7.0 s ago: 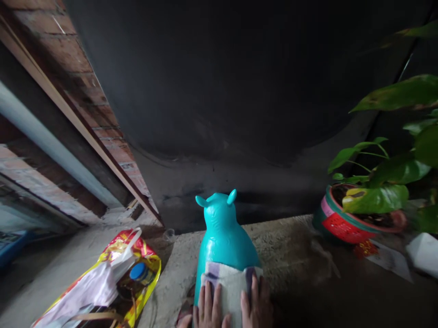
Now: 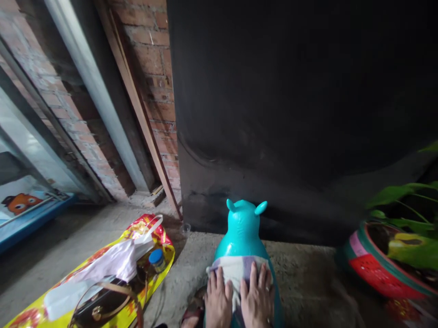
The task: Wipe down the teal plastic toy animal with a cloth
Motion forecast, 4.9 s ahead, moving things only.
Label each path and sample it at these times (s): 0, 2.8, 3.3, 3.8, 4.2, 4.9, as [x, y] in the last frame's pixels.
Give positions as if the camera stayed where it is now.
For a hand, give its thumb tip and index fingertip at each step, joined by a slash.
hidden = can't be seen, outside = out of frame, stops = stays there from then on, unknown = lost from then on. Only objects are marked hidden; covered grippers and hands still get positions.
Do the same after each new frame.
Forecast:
white cloth with purple stripes: [237, 278] [237, 303] [236, 264] [240, 291] [239, 269] [250, 304]
right hand: [244, 281]/[254, 266] [245, 314]/[248, 291] [243, 263]/[247, 247] [250, 311]/[259, 296] [247, 256]/[256, 245] [266, 326]/[272, 309]

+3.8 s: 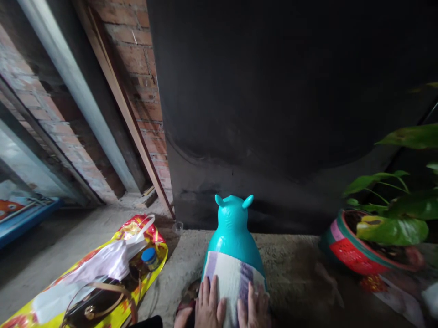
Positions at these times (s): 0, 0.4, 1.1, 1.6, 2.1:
white cloth with purple stripes: [231, 280] [230, 260] [240, 290] [236, 253] [239, 264]
left hand: [217, 300]/[213, 281] [223, 264]/[218, 249] [227, 309]/[227, 282] [235, 260]/[228, 243] [235, 271]/[232, 251]
right hand: [240, 296]/[249, 283] [238, 247]/[246, 237] [254, 308]/[261, 294] [245, 240]/[247, 229] [252, 263]/[255, 255]

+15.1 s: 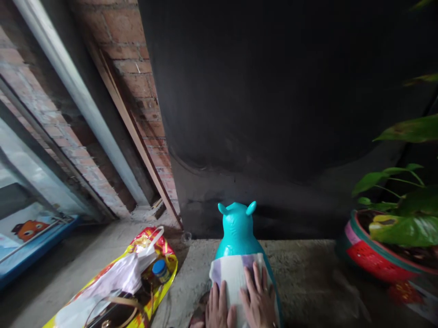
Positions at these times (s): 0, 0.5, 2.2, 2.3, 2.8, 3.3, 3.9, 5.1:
white cloth with purple stripes: [235, 281] [243, 284] [248, 279] [241, 268] [239, 276] [236, 283] [240, 296] [242, 309]
right hand: [245, 290]/[245, 271] [252, 279]/[256, 264] [253, 281]/[258, 266] [249, 260]/[254, 245] [249, 278]/[252, 264] [246, 277]/[249, 261] [255, 320]/[263, 297] outside

